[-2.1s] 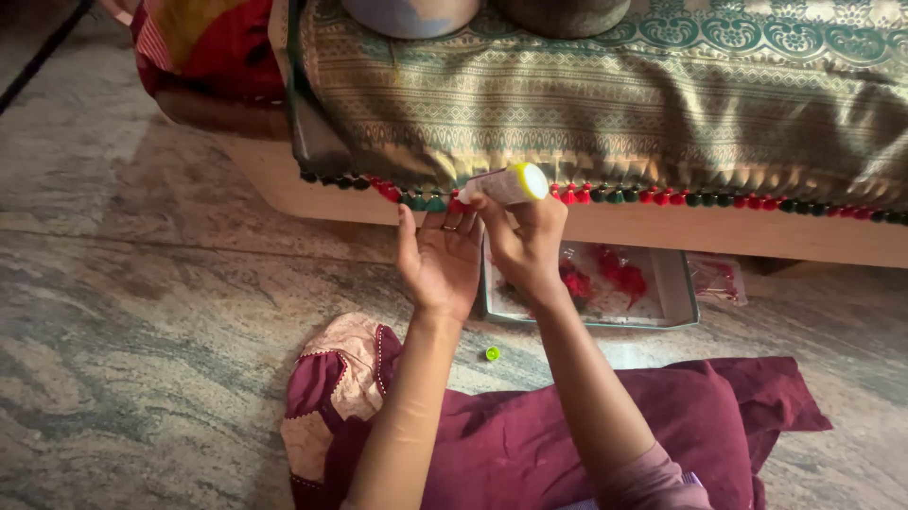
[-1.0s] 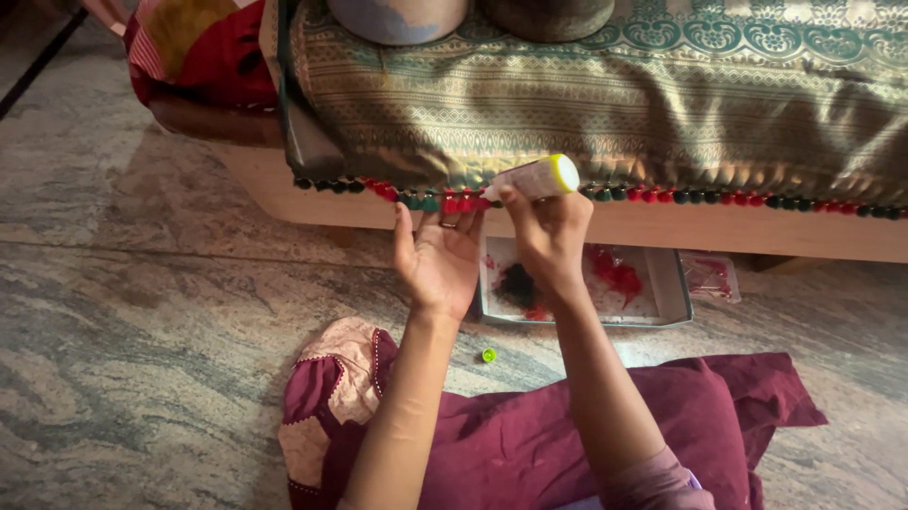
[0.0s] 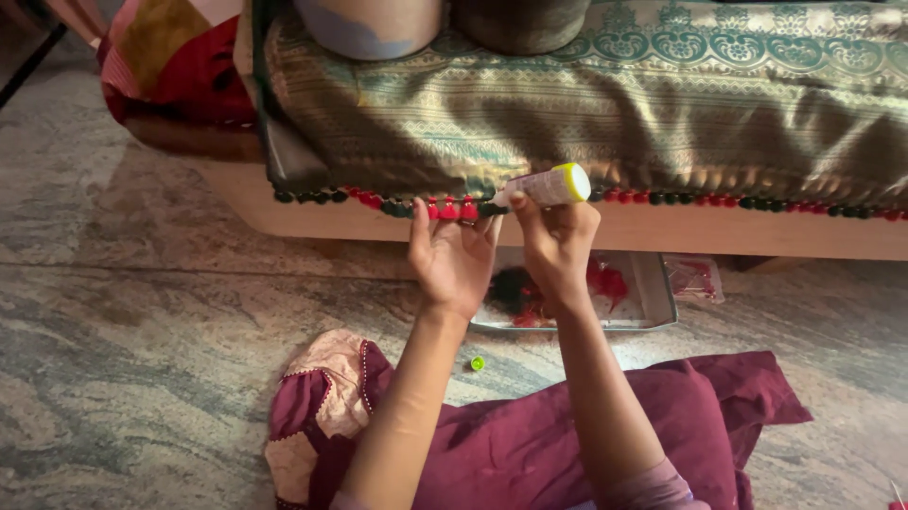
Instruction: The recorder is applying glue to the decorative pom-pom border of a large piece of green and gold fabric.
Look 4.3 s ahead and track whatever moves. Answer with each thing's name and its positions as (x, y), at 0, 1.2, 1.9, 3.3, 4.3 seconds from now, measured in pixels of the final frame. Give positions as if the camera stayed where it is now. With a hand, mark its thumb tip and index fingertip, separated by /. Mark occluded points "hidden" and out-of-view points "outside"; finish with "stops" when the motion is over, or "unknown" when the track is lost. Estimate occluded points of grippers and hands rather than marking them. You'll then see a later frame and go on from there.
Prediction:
white glue bottle with yellow base: (548, 187) (562, 185) (548, 185) (575, 190) (583, 183)
left hand: (412, 203)/(455, 189) (425, 204)/(473, 190) (434, 213)/(491, 196) (438, 215)/(494, 196) (460, 206)/(517, 192)
right hand: (517, 192)/(516, 185) (530, 187)/(532, 183) (518, 191)/(520, 185) (543, 191)/(546, 187) (553, 188)/(548, 183)

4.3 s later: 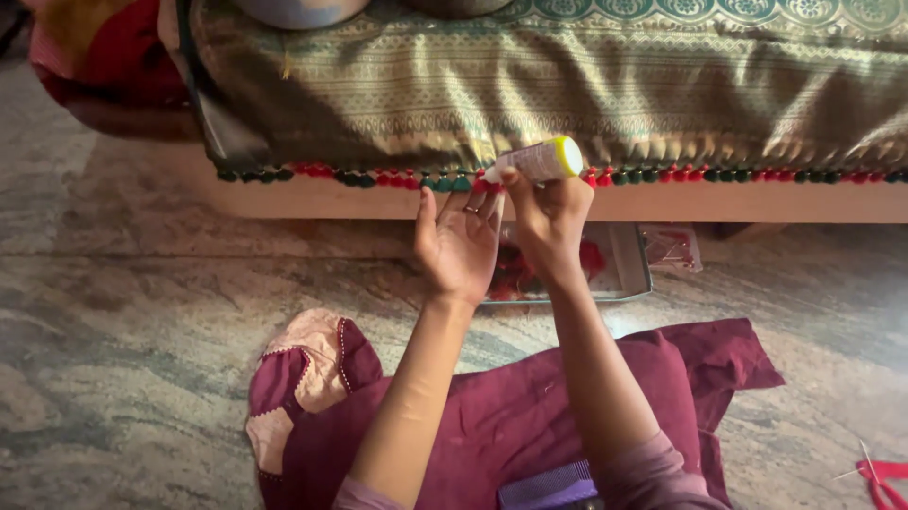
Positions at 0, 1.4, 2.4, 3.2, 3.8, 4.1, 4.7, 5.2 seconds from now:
white glue bottle with yellow base: (539, 162) (577, 150) (588, 146) (565, 143) (542, 154) (579, 142) (573, 141) (569, 149)
left hand: (419, 190)/(476, 174) (435, 171)/(487, 160) (452, 166)/(486, 155) (453, 175)/(510, 157) (454, 176)/(495, 171) (446, 171)/(499, 159) stops
right hand: (509, 168)/(505, 163) (545, 156)/(550, 149) (559, 151)/(560, 144) (533, 149)/(533, 145) (521, 160)/(523, 150) (548, 150)/(550, 142) (544, 149)/(552, 145) (542, 155)/(547, 148)

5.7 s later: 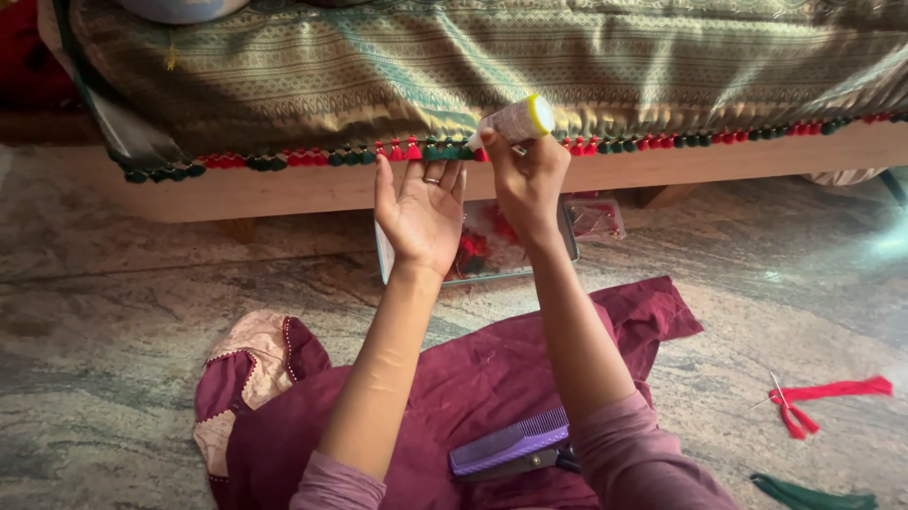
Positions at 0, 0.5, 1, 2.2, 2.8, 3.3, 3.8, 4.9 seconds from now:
white glue bottle with yellow base: (515, 122) (506, 125) (532, 119) (545, 127) (546, 132) (569, 124) (556, 128) (571, 131)
left hand: (375, 159)/(433, 135) (378, 158)/(434, 137) (370, 165)/(430, 129) (376, 166)/(433, 133) (376, 165)/(433, 131) (428, 158)/(480, 148) (426, 162)/(482, 149) (431, 161)/(488, 145)
right hand: (489, 130)/(492, 122) (480, 132)/(486, 124) (505, 126)/(509, 115) (517, 133)/(524, 126) (518, 136)/(523, 130) (541, 131)/(545, 125) (526, 136)/(529, 133) (542, 136)/(547, 131)

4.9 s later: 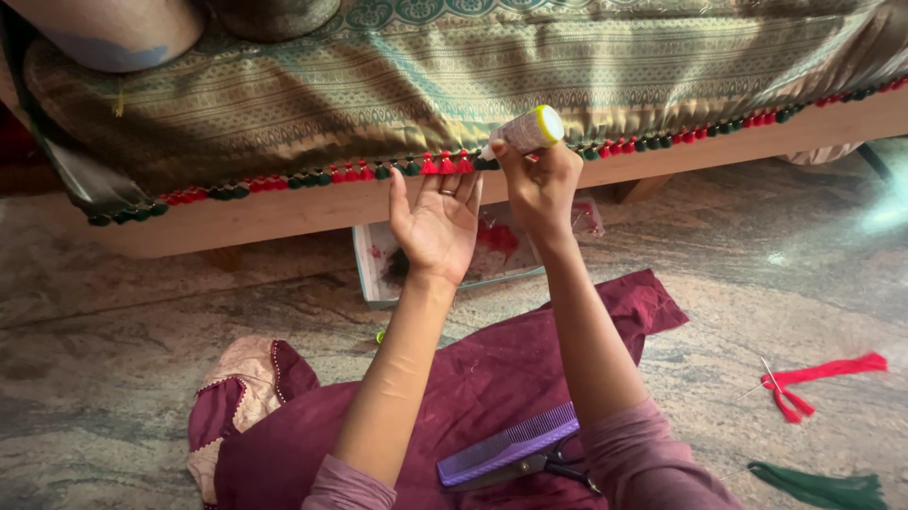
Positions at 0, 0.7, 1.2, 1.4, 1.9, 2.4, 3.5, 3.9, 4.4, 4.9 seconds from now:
white glue bottle with yellow base: (526, 132) (541, 131) (540, 136) (581, 127) (578, 124) (568, 128) (561, 137) (587, 132) (577, 138) (591, 134)
left hand: (389, 172)/(446, 152) (386, 174)/(442, 154) (397, 170)/(454, 149) (420, 151)/(471, 135) (451, 155)/(504, 140) (451, 158)/(502, 145) (447, 161)/(501, 151) stops
right hand: (498, 139)/(503, 133) (514, 138)/(517, 133) (516, 139)/(523, 132) (553, 129)/(557, 121) (552, 131)/(554, 127) (540, 137)/(544, 130) (535, 144)/(543, 136) (558, 141)/(560, 135) (551, 143)/(559, 135) (564, 140)/(571, 135)

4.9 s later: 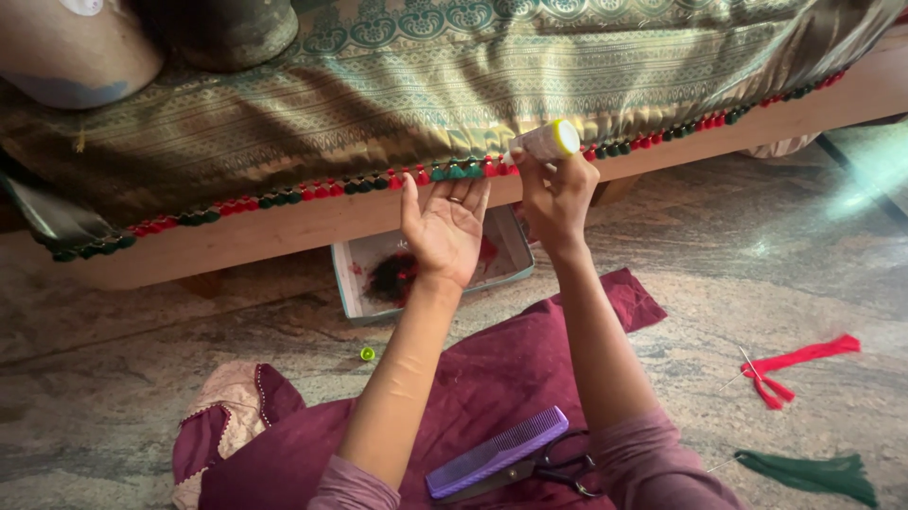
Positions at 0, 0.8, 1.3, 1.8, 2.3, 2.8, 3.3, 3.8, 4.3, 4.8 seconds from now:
white glue bottle with yellow base: (546, 142) (581, 149) (549, 148) (528, 143) (553, 137) (553, 139) (568, 131) (562, 136) (586, 135) (577, 134)
left hand: (402, 178)/(460, 165) (415, 160)/(470, 156) (421, 183)/(479, 162) (408, 182)/(466, 159) (409, 178)/(465, 154) (418, 175)/(473, 156) (432, 172)/(490, 150) (432, 170)/(487, 153) (441, 169)/(501, 153) (446, 168)/(504, 151)
right hand: (521, 149)/(528, 144) (554, 155)/(560, 148) (520, 160)/(513, 153) (499, 154)/(497, 146) (523, 147)/(520, 139) (526, 151)/(529, 142) (539, 144)/(541, 137) (533, 150)/(538, 138) (557, 142)/(557, 135) (550, 144)/(550, 136)

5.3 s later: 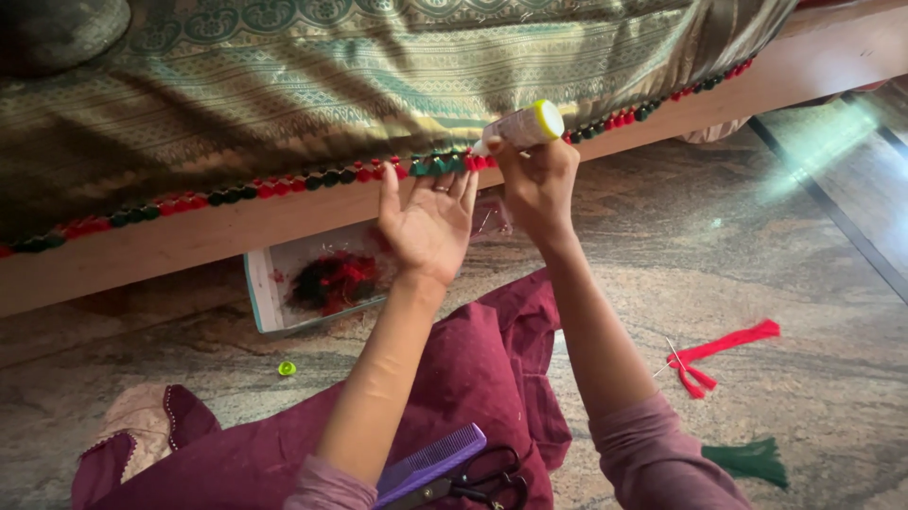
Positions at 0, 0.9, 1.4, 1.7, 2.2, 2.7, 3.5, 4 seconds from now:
white glue bottle with yellow base: (522, 129) (526, 133) (538, 130) (541, 132) (553, 133) (571, 135) (592, 167) (596, 164)
left hand: (380, 167)/(437, 158) (399, 160)/(457, 153) (396, 161)/(458, 154) (396, 161)/(458, 153) (398, 162)/(461, 151) (403, 166)/(460, 161) (481, 179)/(475, 169) (479, 186)/(469, 180)
right hand: (494, 138)/(498, 129) (499, 140)/(501, 130) (509, 138)/(512, 132) (512, 137)/(514, 130) (524, 137)/(529, 130) (544, 137)/(550, 132) (570, 162)/(570, 159) (573, 149)/(578, 148)

